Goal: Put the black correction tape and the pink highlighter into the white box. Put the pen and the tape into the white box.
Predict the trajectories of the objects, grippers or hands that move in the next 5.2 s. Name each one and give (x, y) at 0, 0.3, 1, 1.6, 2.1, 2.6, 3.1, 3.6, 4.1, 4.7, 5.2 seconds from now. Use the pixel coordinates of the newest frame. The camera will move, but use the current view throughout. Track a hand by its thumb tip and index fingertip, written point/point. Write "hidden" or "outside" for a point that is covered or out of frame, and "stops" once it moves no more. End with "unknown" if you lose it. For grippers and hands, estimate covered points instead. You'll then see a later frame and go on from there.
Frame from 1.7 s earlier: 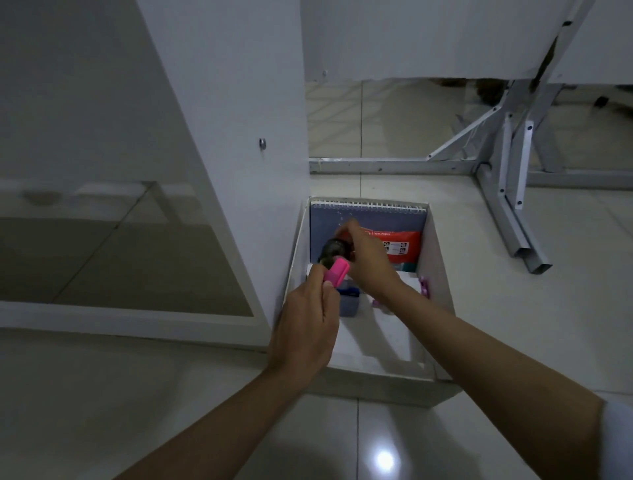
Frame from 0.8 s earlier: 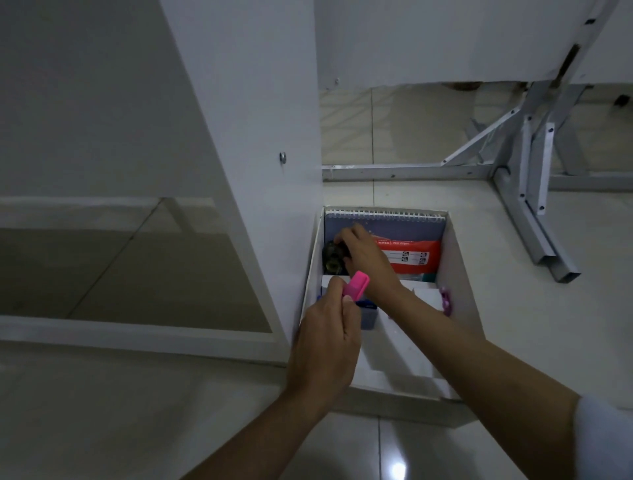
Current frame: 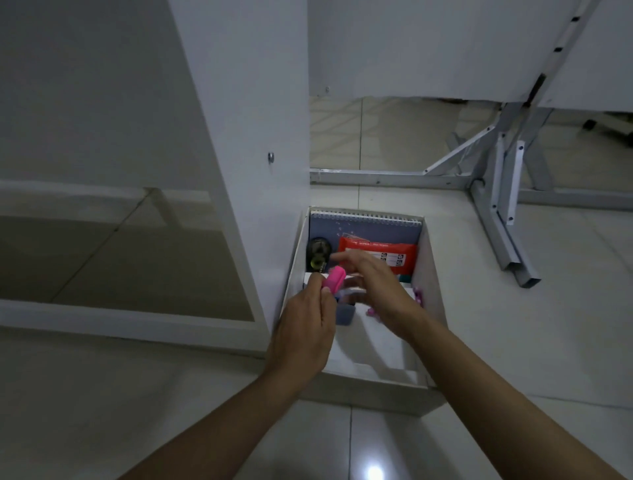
pink highlighter: (334, 281) (338, 293) (334, 242) (336, 249) stops
left hand: (331, 283)/(336, 286) (351, 297)/(344, 286) (346, 244)/(335, 229) (348, 251)/(337, 237) (344, 255)/(337, 247) (342, 250)/(337, 243) (325, 363)/(332, 352) outside outside outside outside
right hand: (346, 254)/(331, 261) (347, 285)/(338, 282) (374, 331)/(374, 326) (363, 337)/(364, 331) (363, 338)/(364, 330) (368, 334)/(369, 336) (375, 332)/(373, 336) outside outside outside outside

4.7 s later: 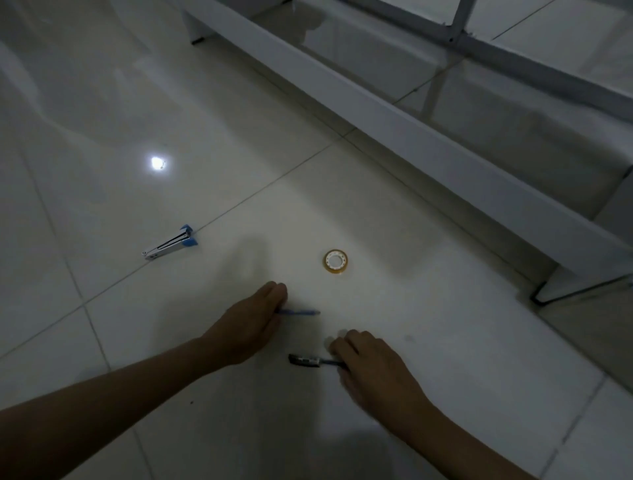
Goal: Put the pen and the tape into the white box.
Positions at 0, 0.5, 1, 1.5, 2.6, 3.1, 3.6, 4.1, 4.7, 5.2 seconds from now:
blue pen: (282, 313) (302, 293) (287, 291) (332, 300) outside outside outside outside outside outside
black pen: (327, 362) (315, 312) (293, 307) (332, 301) hidden hidden hidden hidden hidden hidden
small yellowish tape roll: (335, 261) (335, 261) (354, 274) (373, 287) outside outside outside outside outside hidden
left hand: (285, 313)/(281, 313) (313, 291)/(329, 310) (299, 285)/(311, 292) (340, 280)/(353, 295) outside outside outside outside outside outside
right hand: (342, 388)/(333, 357) (320, 335)/(319, 316) (346, 275)/(319, 242) (368, 293)/(361, 275) outside outside outside outside outside outside

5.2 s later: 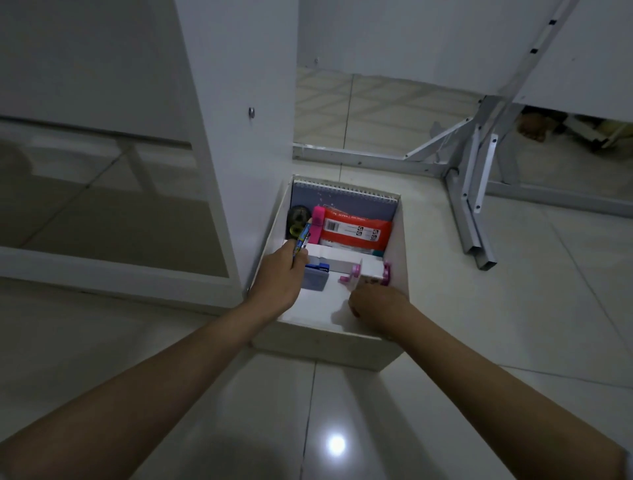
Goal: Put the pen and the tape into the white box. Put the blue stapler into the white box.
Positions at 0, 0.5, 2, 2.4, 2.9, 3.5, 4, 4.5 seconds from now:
blue pen: (299, 247) (331, 302) hidden hidden hidden hidden hidden hidden
blue and silver stapler: outside outside outside outside outside (70, 458) (311, 326) (315, 292)
left hand: (302, 247)/(304, 263) (323, 301)/(323, 303) (161, 370)/(185, 355) outside outside (94, 462)/(85, 444) (320, 331)/(308, 299) (299, 263)/(302, 271)
right hand: (360, 308)/(362, 306) (356, 289)/(355, 304) (206, 360)/(204, 372) outside outside (119, 432)/(114, 439) (317, 312)/(309, 317) (315, 302)/(315, 292)

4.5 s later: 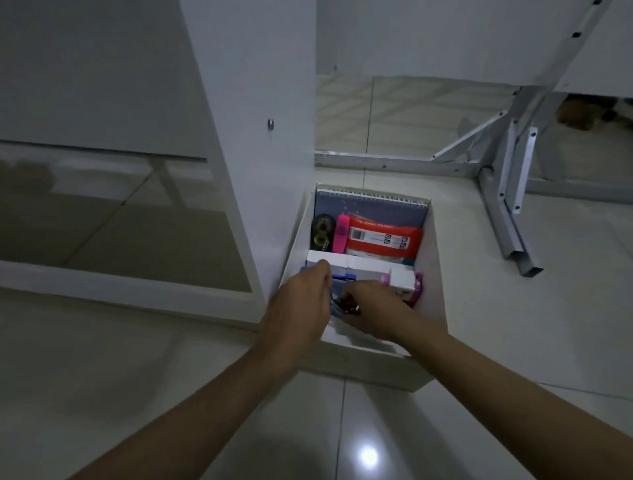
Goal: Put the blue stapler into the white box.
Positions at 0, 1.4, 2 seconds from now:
left hand: (324, 275)/(328, 284) (333, 279)/(334, 283) (347, 342)/(351, 284)
right hand: (343, 314)/(342, 304) (368, 290)/(355, 289) (380, 311)/(413, 270)

